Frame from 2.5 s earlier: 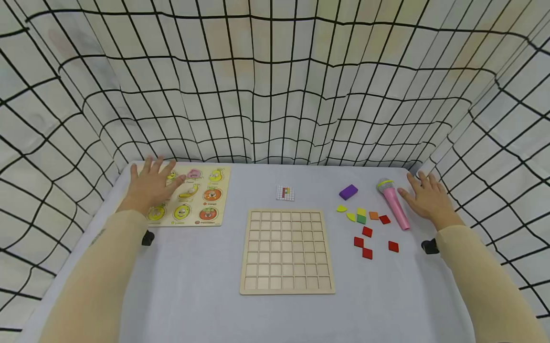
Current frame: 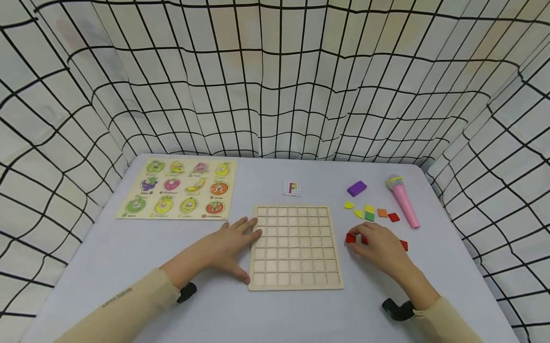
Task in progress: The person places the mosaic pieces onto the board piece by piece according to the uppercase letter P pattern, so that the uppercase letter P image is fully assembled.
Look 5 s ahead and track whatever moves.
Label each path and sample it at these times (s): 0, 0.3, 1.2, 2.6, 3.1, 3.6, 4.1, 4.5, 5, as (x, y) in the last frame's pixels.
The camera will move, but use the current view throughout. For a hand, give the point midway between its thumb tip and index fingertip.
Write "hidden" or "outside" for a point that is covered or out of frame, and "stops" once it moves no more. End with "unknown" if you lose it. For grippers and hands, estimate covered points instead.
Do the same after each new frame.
red square mosaic tile: (351, 238) (333, 229) (285, 219) stops
right hand: (338, 240) (321, 231) (275, 219) (274, 222) (300, 229) (343, 242) (360, 242) (358, 243) (355, 243)

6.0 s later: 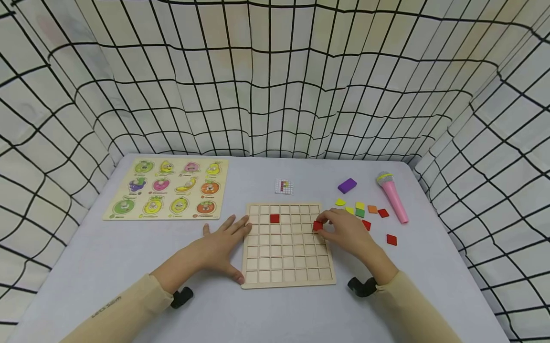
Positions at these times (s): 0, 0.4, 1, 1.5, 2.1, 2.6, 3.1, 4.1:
red square mosaic tile: (317, 226) (302, 224) (283, 226) (278, 228) stops
right hand: (307, 227) (291, 225) (273, 225) (267, 228) (264, 228) (266, 228) (285, 228) (348, 230)

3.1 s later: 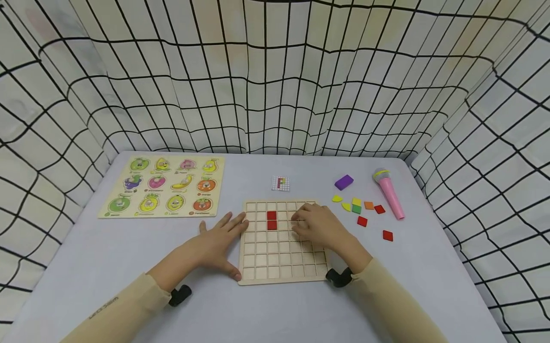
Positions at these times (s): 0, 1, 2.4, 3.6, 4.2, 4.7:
red square mosaic tile: (362, 221) (362, 224) (345, 224) (296, 227) (280, 235) (276, 236)
right hand: (282, 225) (344, 227) (333, 225) (284, 230) (269, 235) (266, 237)

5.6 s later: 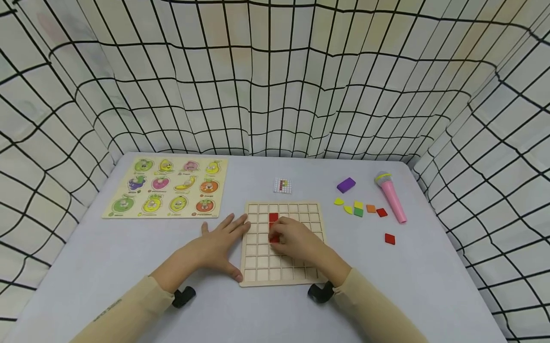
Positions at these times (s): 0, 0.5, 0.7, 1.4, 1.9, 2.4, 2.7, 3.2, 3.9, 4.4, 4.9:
red square mosaic tile: (389, 239) (389, 239) (389, 239) (389, 238) (389, 238) (387, 244) (385, 244) (382, 246) (377, 248) (344, 236) (309, 236)
right hand: (261, 243) (283, 235) (303, 232) (366, 231) (380, 235) (380, 240) (376, 243) (371, 245) (365, 245) (334, 232) (299, 232)

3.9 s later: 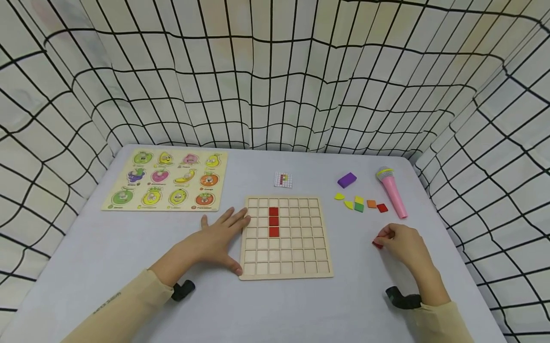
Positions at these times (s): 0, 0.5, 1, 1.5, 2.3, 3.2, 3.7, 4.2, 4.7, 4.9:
red square mosaic tile: (377, 244) (344, 232) (309, 231) (275, 240) stops
red square mosaic tile: (382, 208) (382, 208) (382, 208) (382, 208) (382, 208) (382, 208) (384, 212) (385, 216) (386, 220) (384, 221)
right hand: (365, 241) (334, 227) (299, 227) (265, 234) (266, 237) (317, 217) (356, 205) (369, 216) (374, 218) (370, 221)

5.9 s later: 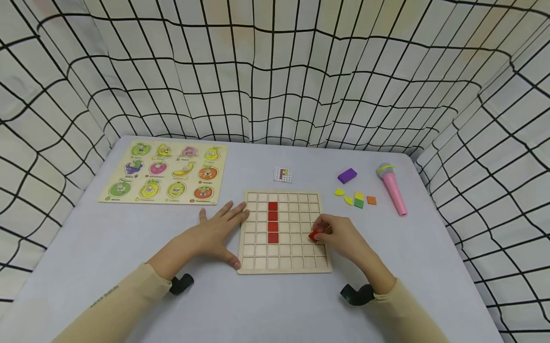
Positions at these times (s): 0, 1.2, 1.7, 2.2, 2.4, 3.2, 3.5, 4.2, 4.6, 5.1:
red square mosaic tile: (314, 235) (273, 251) stops
orange square mosaic tile: (371, 200) (371, 200) (371, 200) (372, 210) (372, 214) (333, 212) (312, 208) (284, 206) stops
right hand: (303, 233) (266, 246) (321, 214) (357, 205) (359, 213) (321, 212) (301, 209) (274, 206) (272, 208) (280, 216)

